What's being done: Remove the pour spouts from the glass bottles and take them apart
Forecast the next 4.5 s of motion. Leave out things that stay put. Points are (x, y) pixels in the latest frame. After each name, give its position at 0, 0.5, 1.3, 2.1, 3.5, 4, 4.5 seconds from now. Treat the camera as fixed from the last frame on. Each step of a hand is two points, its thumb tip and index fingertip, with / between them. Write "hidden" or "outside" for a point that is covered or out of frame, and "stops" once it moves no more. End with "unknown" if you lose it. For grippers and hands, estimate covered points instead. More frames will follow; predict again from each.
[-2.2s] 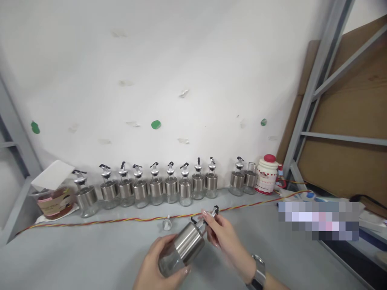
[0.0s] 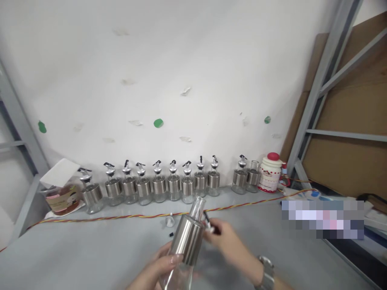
glass bottle with steel sleeve: (186, 243) (185, 243) (200, 246) (231, 187) (226, 180) stops
chrome pour spout: (210, 227) hidden hidden (174, 233) (173, 232) (187, 252) (188, 263)
black rubber stopper: hidden hidden hidden (174, 238) (174, 239) (184, 259) hidden
black spout lever: (206, 217) hidden hidden hidden (174, 221) (191, 238) (191, 246)
left hand: (179, 255)/(188, 241) (177, 246)/(189, 249) (199, 269)/(208, 258) (183, 240)/(179, 222) (180, 238)/(171, 209) (192, 265)/(183, 235) (194, 281)/(171, 253)
right hand: (203, 231)/(206, 229) (190, 271)/(181, 256) (200, 241)/(199, 237) (226, 182)/(232, 182) (229, 260)/(218, 247) (192, 246)/(184, 232) (189, 257)/(183, 241)

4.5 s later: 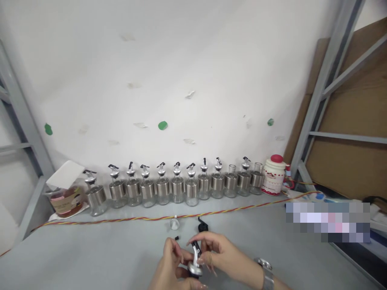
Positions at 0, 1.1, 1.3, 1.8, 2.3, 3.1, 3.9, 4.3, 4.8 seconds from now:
chrome pour spout: (195, 267) (188, 250) (188, 248) (190, 266) (191, 263) (189, 276) (188, 264) (188, 259) (186, 252)
black rubber stopper: hidden hidden hidden hidden hidden (192, 286) (191, 273) (192, 268) (190, 258)
black spout lever: (197, 249) (185, 235) (182, 234) (181, 244) (182, 245) (184, 247) (182, 241) (181, 240) (179, 232)
left hand: (201, 285)/(177, 257) (189, 261)/(195, 234) (190, 258)/(190, 224) (190, 256)/(194, 247) (194, 256)/(192, 242) (190, 255)/(192, 256) (189, 246)/(189, 245) (191, 244)/(189, 240) (185, 234)/(186, 232)
right hand: (196, 260)/(189, 244) (191, 264)/(185, 272) (196, 258)/(188, 278) (190, 285)/(190, 289) (188, 275)/(203, 284) outside (187, 281)/outside (190, 270)/(186, 276) (187, 265)/(185, 275)

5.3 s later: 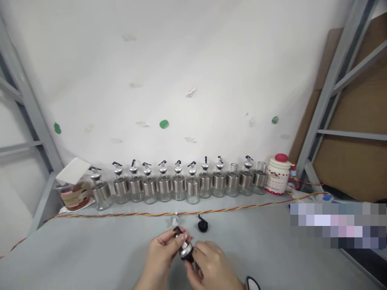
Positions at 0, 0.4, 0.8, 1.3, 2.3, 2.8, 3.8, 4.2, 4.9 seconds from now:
chrome pour spout: (186, 249) (185, 250) (173, 237) (177, 248) (191, 245) (190, 251) (201, 232) stops
black rubber stopper: (189, 258) (188, 257) (189, 275) (219, 222) (209, 220) stops
black spout lever: (178, 231) (177, 231) (166, 221) (176, 232) (187, 238) (184, 237) (194, 222) (191, 226) (190, 230)
small black spout cap: hidden hidden hidden hidden (181, 235) (179, 237) (166, 230) (172, 232) (175, 255)
left hand: (187, 234)/(186, 230) (185, 235)/(186, 233) (173, 222)/(174, 221) (183, 235)/(182, 234) (185, 242)/(180, 249) (187, 240)/(177, 255) (170, 231)/(165, 238) (172, 231)/(167, 235) (185, 272)/(173, 251)
right hand: (192, 261)/(189, 263) (183, 267)/(189, 282) (187, 289)/outside (218, 218)/(224, 236) (189, 250)/(186, 246) (190, 262)/(184, 252) (198, 239)/(198, 239) (198, 242)/(196, 234) (204, 241)/(195, 227)

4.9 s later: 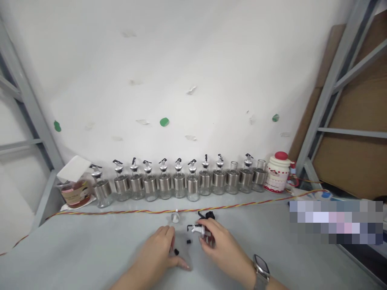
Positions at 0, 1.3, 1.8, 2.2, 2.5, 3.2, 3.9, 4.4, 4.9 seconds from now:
chrome pour spout: (200, 230) (192, 248) (193, 250) (193, 256) (194, 253) (196, 244) (211, 217) stops
black spout lever: (190, 227) hidden hidden (187, 244) (172, 230) (147, 206) (166, 221) stops
small black spout cap: (176, 251) (175, 224) stops
left hand: (186, 268)/(174, 248) (184, 241)/(187, 248) (184, 242)/(189, 246) (187, 247)/(188, 250) (185, 242)/(187, 250) (147, 197)/(153, 203) (168, 218)/(167, 220) (178, 229)/(180, 224) (184, 252)/(193, 243)
right hand: (205, 238)/(196, 224) (195, 260)/(186, 234) (194, 263)/(190, 250) (194, 265)/(195, 264) (196, 261)/(193, 259) (196, 253)/(196, 251) (210, 214)/(207, 214) (246, 167)/(250, 161) (248, 161)/(254, 161)

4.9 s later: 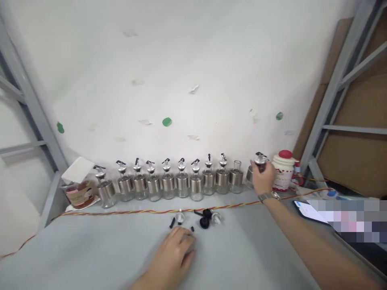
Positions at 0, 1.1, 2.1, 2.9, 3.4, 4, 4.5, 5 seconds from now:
glass bottle with steel sleeve: (256, 177) (202, 235) (206, 245) (211, 245) (200, 234) (200, 232) (220, 219) (259, 181)
chrome pour spout: (260, 160) (228, 211) (234, 202) (237, 201) (217, 233) (200, 231) (186, 229) (188, 233)
black rubber stopper: (261, 167) (221, 215) (229, 209) (230, 207) (221, 234) (202, 234) (186, 234) (186, 240)
left hand: (190, 252)/(199, 243) (192, 252)/(192, 222) (188, 245)/(202, 261) (198, 256)/(206, 260) (188, 249)/(201, 245) (195, 244)/(202, 238) (197, 234)/(194, 224) (196, 233)/(180, 212)
right hand: (252, 160)/(258, 160) (221, 206)/(226, 222) (230, 201)/(226, 205) (234, 198)/(230, 202) (208, 242)/(208, 232) (210, 243)/(203, 230) (221, 213)/(222, 202) (255, 176)/(258, 175)

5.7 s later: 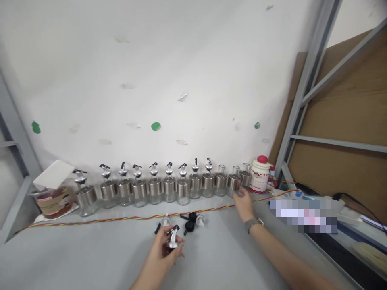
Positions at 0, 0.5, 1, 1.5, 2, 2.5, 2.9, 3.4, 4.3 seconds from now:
chrome pour spout: (173, 241) (175, 239) (177, 247) (184, 254) (171, 228) (179, 238) (179, 240) (186, 251) (183, 245)
black rubber stopper: (171, 250) (171, 247) (174, 257) (179, 263) (176, 254) (173, 246) (173, 245) (180, 250) (180, 245)
left hand: (183, 244)/(176, 230) (181, 244)/(176, 223) (182, 256)/(180, 240) (185, 266)/(186, 251) (176, 232)/(173, 230) (180, 246)/(179, 233) (180, 249)/(182, 237) (180, 254)/(177, 258) (181, 238)/(178, 253)
right hand: (237, 188)/(239, 185) (214, 200)/(211, 196) (192, 235)/(187, 240) (189, 235)/(192, 248) (203, 209)/(202, 215) (196, 246)/(181, 222) (192, 249)/(179, 228) (191, 255)/(185, 255) (188, 247)/(186, 252)

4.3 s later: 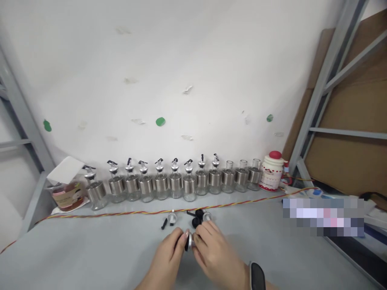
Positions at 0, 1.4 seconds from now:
chrome pour spout: (190, 241) (200, 228)
right hand: (195, 243)/(193, 249) (197, 236)/(199, 241)

